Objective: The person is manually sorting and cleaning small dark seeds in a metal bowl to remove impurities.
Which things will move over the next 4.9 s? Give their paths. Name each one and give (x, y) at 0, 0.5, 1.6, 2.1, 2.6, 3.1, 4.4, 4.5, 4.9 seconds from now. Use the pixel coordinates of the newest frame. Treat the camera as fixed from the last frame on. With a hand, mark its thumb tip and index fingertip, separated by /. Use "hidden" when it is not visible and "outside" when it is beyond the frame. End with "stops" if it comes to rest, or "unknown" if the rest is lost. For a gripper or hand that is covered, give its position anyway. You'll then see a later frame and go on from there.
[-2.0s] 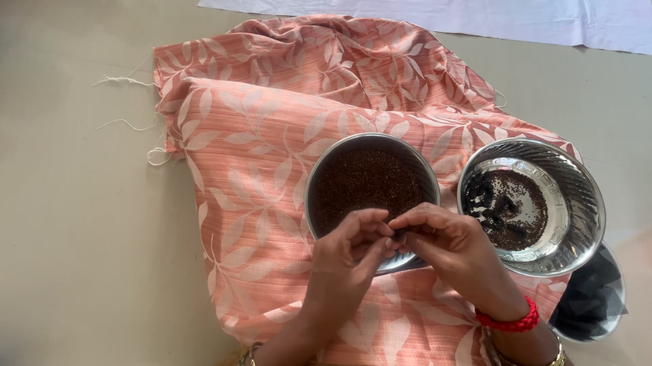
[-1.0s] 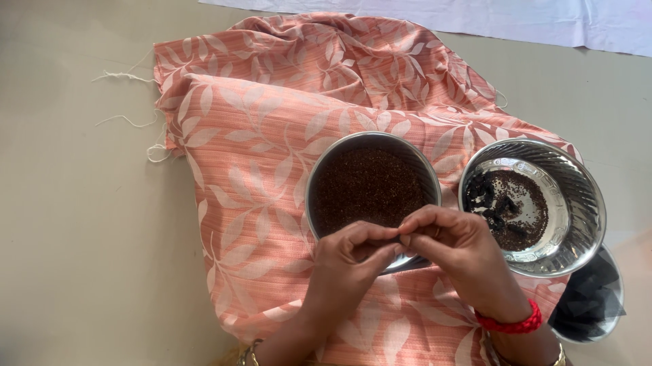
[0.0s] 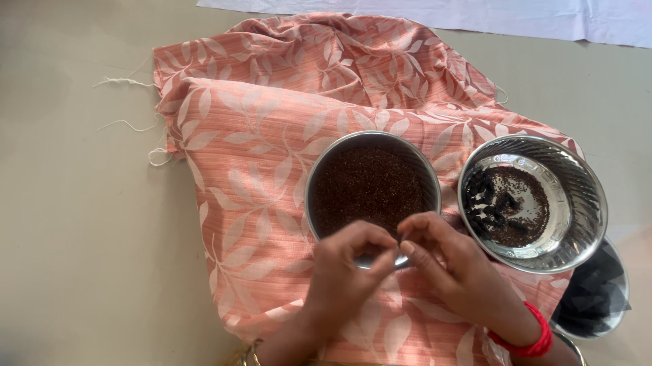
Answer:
small black mesh piece: hidden hidden hidden hidden hidden hidden (410, 231) (404, 232) (396, 228)
left hand: (393, 253)/(392, 246) (393, 256)/(394, 253) (393, 259)/(386, 246) (389, 263)/(383, 255) (384, 247)/(383, 222) (408, 278)/(411, 262) (399, 236)/(398, 217) (399, 234)/(395, 213) (389, 230)/(394, 225)
right hand: (409, 249)/(404, 232) (409, 261)/(402, 234) (402, 256)/(397, 226) (398, 252)/(392, 231) (503, 199)/(508, 183) (449, 246)/(451, 229) (430, 219)/(429, 206) (422, 214)/(417, 203) (412, 218)/(406, 203)

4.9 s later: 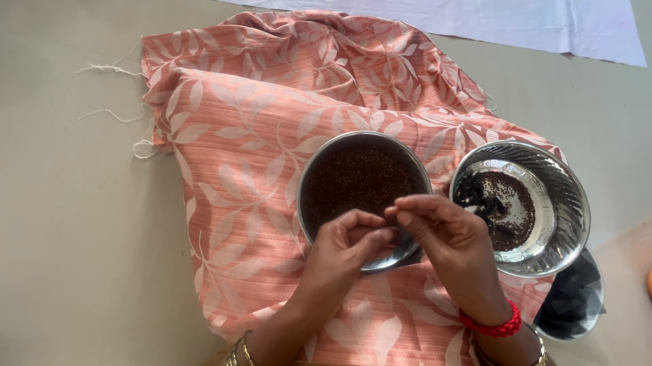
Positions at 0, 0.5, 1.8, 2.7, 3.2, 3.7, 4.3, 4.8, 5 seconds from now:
small black mesh piece: (392, 230) (375, 233) (374, 234) (377, 235) (375, 231) stops
left hand: (386, 232)/(389, 227) (369, 225)/(370, 227) (366, 225)/(378, 217) (369, 225)/(379, 219) (363, 221)/(374, 210) (366, 224)/(378, 214) (358, 222)/(366, 212) (354, 221)/(362, 213) (362, 223)/(372, 215)
right hand: (408, 220)/(402, 205) (411, 255)/(397, 226) (399, 231)/(389, 225) (398, 232)/(389, 221) (394, 258)/(388, 223) (389, 249)/(381, 225) (399, 232)/(396, 210) (398, 225)/(396, 215) (393, 235)/(388, 217)

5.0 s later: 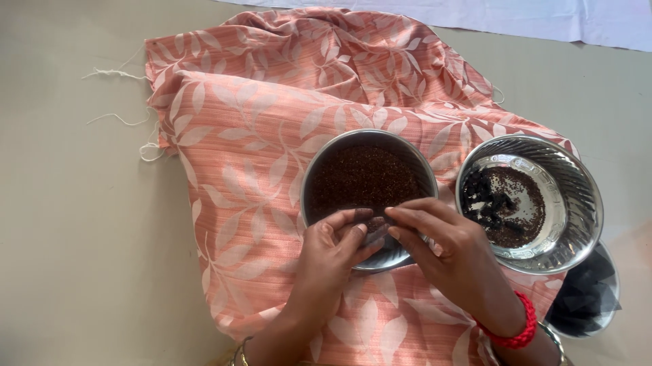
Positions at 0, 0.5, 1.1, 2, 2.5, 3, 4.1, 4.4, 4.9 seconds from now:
small black mesh piece: (374, 228) (381, 230) (384, 235) (395, 233) (394, 233) (393, 240) (404, 254) (394, 249) (402, 250)
left hand: (365, 222)/(375, 213) (372, 226)/(380, 217) (386, 258)/(385, 227) (390, 237)/(373, 211) (387, 243)/(384, 233) (386, 246)/(390, 237) (404, 262)/(399, 257) (381, 249)/(379, 247) (401, 263)/(396, 256)
right hand: (395, 234)/(391, 217) (396, 243)/(389, 232) (409, 241)/(404, 235) (404, 244)/(398, 226) (401, 241)/(390, 221) (401, 239)/(393, 232) (412, 249)/(408, 239) (406, 260)/(401, 220) (403, 264)/(404, 237)

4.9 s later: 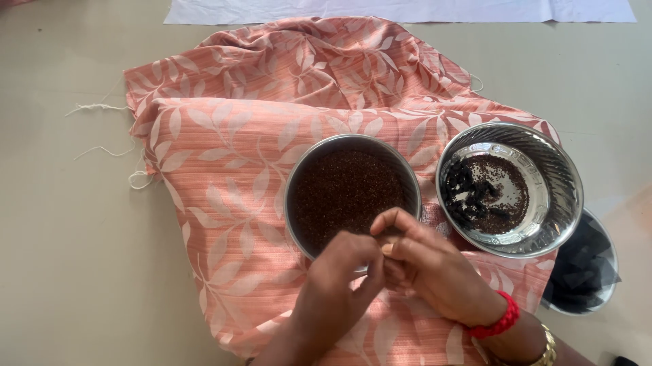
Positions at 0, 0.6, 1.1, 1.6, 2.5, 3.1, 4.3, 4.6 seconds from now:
small black mesh piece: (381, 249) (372, 251) (362, 247) (379, 257) hidden hidden hidden hidden
small black mesh piece: hidden hidden hidden hidden hidden (384, 258) (334, 229) (269, 190)
left hand: (381, 263)/(374, 256) (368, 258)/(362, 247) (362, 254)/(356, 243) (378, 267)/(373, 255) (368, 241)/(361, 216) (379, 263)/(379, 255) (334, 228)/(335, 215) (265, 188)/(264, 178)
right hand: (385, 262)/(382, 236) (379, 251)/(375, 234) (380, 263)/(368, 229) (393, 254)/(375, 233) (448, 213)/(444, 196) (398, 267)/(387, 254) (361, 268)/(353, 262) (355, 280)/(352, 276)

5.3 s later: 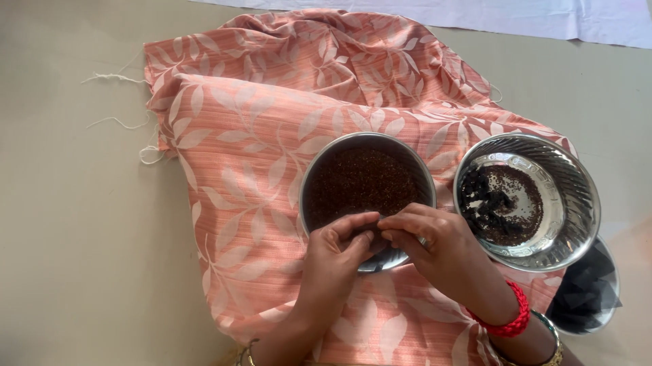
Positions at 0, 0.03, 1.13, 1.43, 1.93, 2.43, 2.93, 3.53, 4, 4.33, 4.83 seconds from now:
left hand: (372, 232)/(382, 217) (371, 231)/(381, 216) (355, 221)/(365, 205) (359, 224)/(370, 208) (355, 222)/(366, 206) (361, 224)/(373, 210) (360, 224)/(372, 208) (360, 232)/(375, 223) (384, 243)/(385, 226) (376, 241)/(380, 229) (383, 242)/(381, 222)
right hand: (389, 235)/(383, 225) (389, 235)/(383, 224) (397, 225)/(397, 220) (384, 231)/(382, 222) (392, 236)/(392, 229) (387, 233)/(383, 220) (382, 258)/(383, 231) (394, 242)/(388, 235) (402, 230)/(401, 223) (396, 238)/(395, 208) (395, 244)/(385, 224)

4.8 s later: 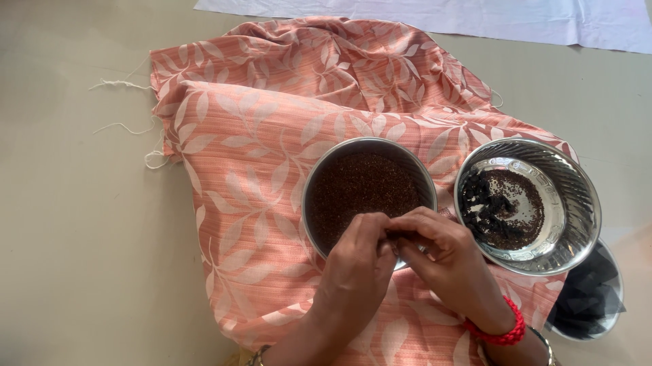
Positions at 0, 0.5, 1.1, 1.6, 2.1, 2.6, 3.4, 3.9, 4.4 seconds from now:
small black mesh piece: (392, 237) (398, 243) (397, 239) (392, 249) (395, 246) (392, 252) (387, 256) (390, 255) (394, 259)
left hand: (388, 243)/(386, 223) (392, 248)/(385, 240) (393, 251)/(396, 231) (383, 245)/(389, 240) (393, 252)/(393, 244) (387, 252)/(389, 251) (386, 257)/(386, 254) (383, 263)/(381, 254) (392, 269)/(386, 266)
right hand: (399, 245)/(390, 225) (407, 244)/(399, 232) (411, 239)/(404, 233) (402, 258)/(395, 235) (411, 239)/(406, 237) (403, 262)/(397, 253) (406, 270)/(386, 238) (402, 255)/(398, 231) (400, 258)/(396, 236)

